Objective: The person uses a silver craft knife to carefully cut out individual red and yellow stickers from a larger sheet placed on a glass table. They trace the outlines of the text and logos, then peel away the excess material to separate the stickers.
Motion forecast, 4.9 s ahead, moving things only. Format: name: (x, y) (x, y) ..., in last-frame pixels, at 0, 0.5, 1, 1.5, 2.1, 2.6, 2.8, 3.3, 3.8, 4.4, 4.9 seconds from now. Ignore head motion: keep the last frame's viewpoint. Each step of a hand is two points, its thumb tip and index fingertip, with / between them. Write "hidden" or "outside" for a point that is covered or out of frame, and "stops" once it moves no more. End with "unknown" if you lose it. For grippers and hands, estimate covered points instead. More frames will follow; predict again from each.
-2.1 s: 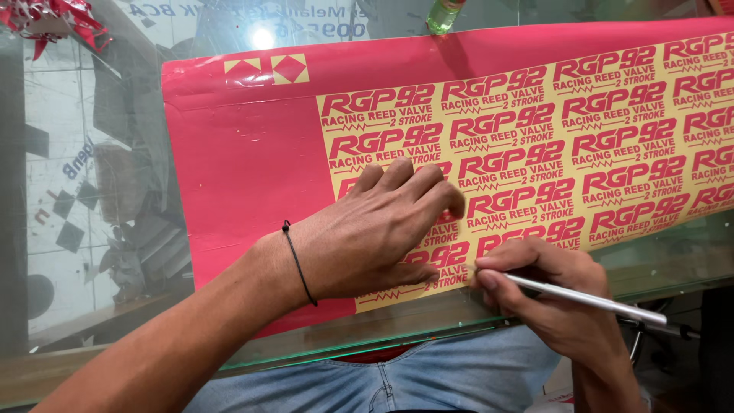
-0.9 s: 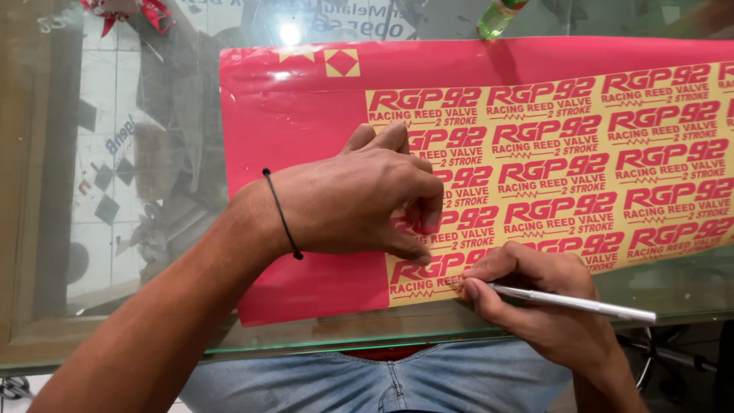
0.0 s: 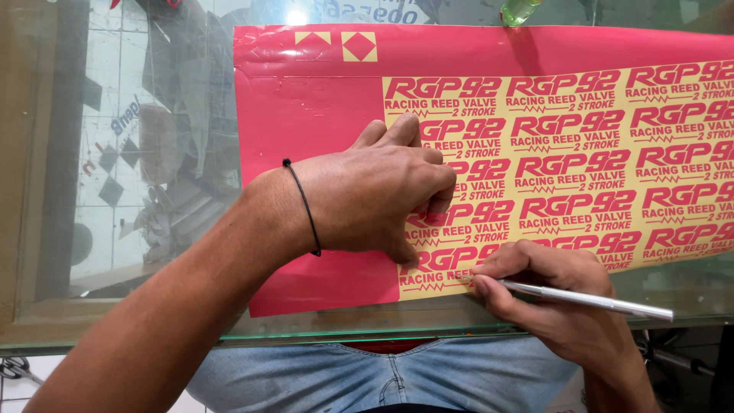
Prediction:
silver craft knife: (568, 297) (574, 308) (527, 311) (528, 313) (528, 313) (529, 307) (527, 306) (525, 307) (525, 307) (524, 310) (561, 279)
left hand: (410, 273)/(423, 215) (398, 276)/(411, 225) (397, 271)/(407, 224) (396, 271)/(408, 225) (398, 267)/(407, 221) (400, 255)/(407, 219) (399, 256)/(410, 216) (400, 254)/(411, 217) (398, 259)/(410, 217) (400, 260)/(410, 220) (401, 267)/(412, 222)
right hand: (477, 286)/(481, 282) (483, 289)/(488, 276) (441, 295)/(450, 297) (446, 298)/(447, 294) (446, 295)/(449, 291) (446, 293)/(450, 294) (440, 293)/(448, 295) (443, 292)/(441, 288) (443, 292)/(441, 285) (442, 295)/(438, 286) (475, 236)/(479, 241)

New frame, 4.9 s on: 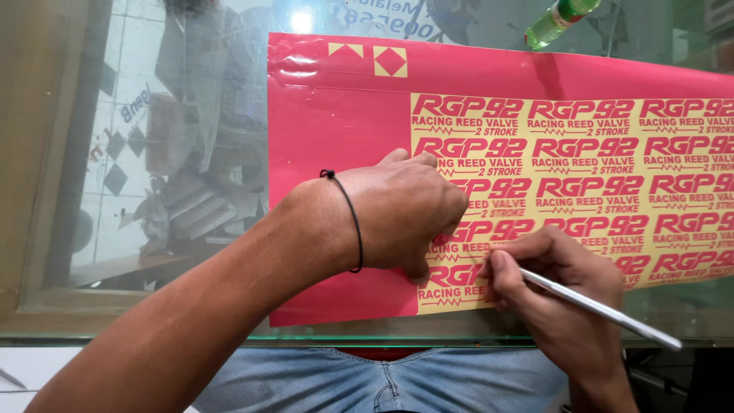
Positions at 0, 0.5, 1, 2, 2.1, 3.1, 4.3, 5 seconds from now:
silver craft knife: (579, 301) (578, 296) (578, 314) (536, 298) (534, 297) (566, 254) (572, 267) (567, 262)
left hand: (416, 281)/(429, 236) (403, 250)/(411, 222) (394, 252)/(401, 216) (399, 241)/(414, 210) (400, 242)/(413, 210) (417, 228)/(418, 195) (453, 176)/(426, 161) (428, 203)/(423, 167)
right hand: (493, 254)/(497, 259) (490, 255)/(496, 267) (485, 262)/(489, 265) (452, 259)/(456, 264) (449, 260)/(452, 262) (491, 205)/(489, 214) (498, 215)/(499, 228) (489, 215)/(491, 231)

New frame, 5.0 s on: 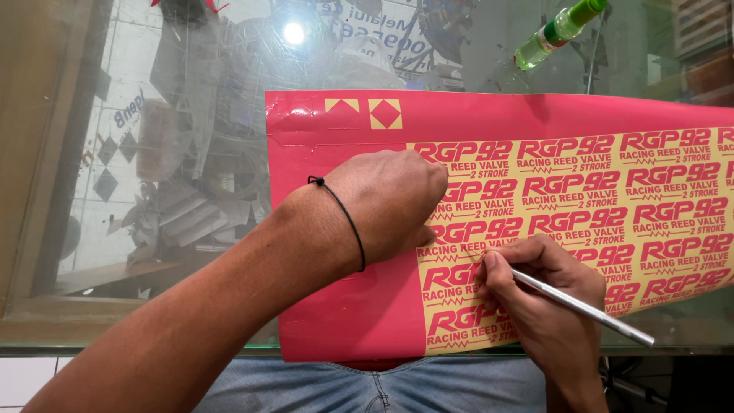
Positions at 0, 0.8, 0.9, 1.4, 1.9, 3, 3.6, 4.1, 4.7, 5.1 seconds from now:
silver craft knife: (564, 298) (526, 306) (525, 306) (524, 307) (526, 309) (520, 312) (516, 310) (611, 290) (546, 257) (548, 260)
left hand: (426, 239)/(420, 204) (419, 239)/(421, 203) (420, 238)/(420, 205) (416, 235)/(420, 203) (419, 236)/(422, 204) (418, 233)/(419, 202) (420, 234)/(419, 202) (414, 250)/(415, 216) (401, 224)/(400, 187) (397, 226)/(399, 188)
right hand: (487, 252)/(489, 268) (455, 262)/(453, 269) (453, 261)/(451, 269) (452, 261)/(450, 267) (453, 265)/(451, 265) (451, 266)/(450, 262) (446, 270)/(447, 264) (539, 225)/(545, 238) (480, 217)/(479, 225) (480, 217)/(482, 224)

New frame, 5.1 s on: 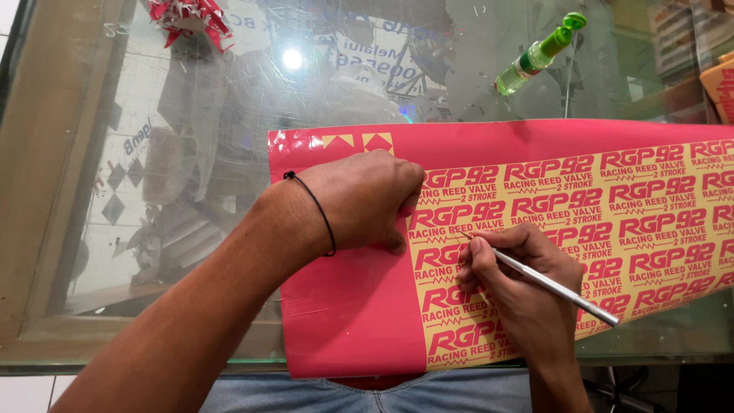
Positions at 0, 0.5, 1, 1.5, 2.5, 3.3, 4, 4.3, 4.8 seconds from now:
silver craft knife: (539, 278) (501, 283) (499, 290) (500, 285) (503, 285) (527, 240) (525, 244) (522, 247) (500, 245)
left hand: (396, 248)/(397, 212) (391, 242)/(398, 213) (389, 242)/(397, 214) (390, 245)/(395, 213) (403, 223)/(385, 230) (417, 189)/(399, 200) (412, 186)/(404, 170) stops
right hand: (474, 238)/(476, 245) (435, 246)/(437, 253) (431, 255)/(431, 251) (430, 249)/(432, 252) (439, 248)/(441, 241) (468, 205)/(465, 211) (470, 208)/(467, 212) (460, 211)/(457, 212) (437, 211)/(435, 217)

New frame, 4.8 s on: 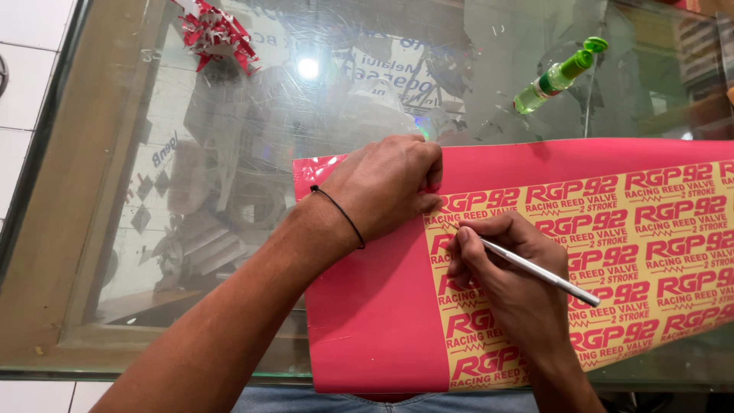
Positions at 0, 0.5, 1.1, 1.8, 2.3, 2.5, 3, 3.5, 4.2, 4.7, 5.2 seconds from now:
silver craft knife: (524, 264) (515, 259) (518, 266) (512, 264) (524, 264) (518, 261) (566, 257) outside outside outside outside
left hand: (433, 203)/(425, 189) (433, 200)/(427, 189) (433, 203)/(426, 189) (430, 201)/(426, 190) (436, 184)/(429, 198) (442, 196)/(430, 205) (471, 78)/(470, 103) outside outside outside outside
right hand: (461, 229)/(459, 235) (454, 235)/(451, 232) (459, 234)/(456, 233) (451, 236)/(446, 233) (470, 224)/(471, 215) (466, 225)/(467, 214) (525, 203)/(512, 196) outside outside outside outside

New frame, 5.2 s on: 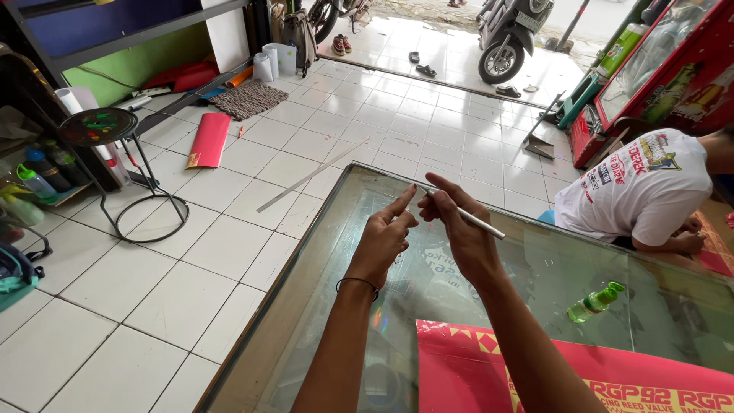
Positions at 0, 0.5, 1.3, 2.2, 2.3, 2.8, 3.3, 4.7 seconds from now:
silver craft knife: (467, 216) (453, 217) (446, 241) (466, 279) (525, 319) outside outside outside
red and yellow sticker sheet: (568, 379) (568, 379) (568, 379) (568, 379) (568, 379) outside outside outside
left hand: (410, 219)/(411, 186) (417, 221)/(411, 182) (382, 203)/(384, 176) (373, 185)/(381, 204) (385, 186)/(384, 198) (532, 276)/(503, 290) outside/(523, 358) outside/(509, 352)
right hand: (439, 193)/(428, 175) (432, 194)/(416, 184) (418, 217)/(405, 210) (446, 254)/(422, 244) (499, 281)/(469, 273) outside outside outside

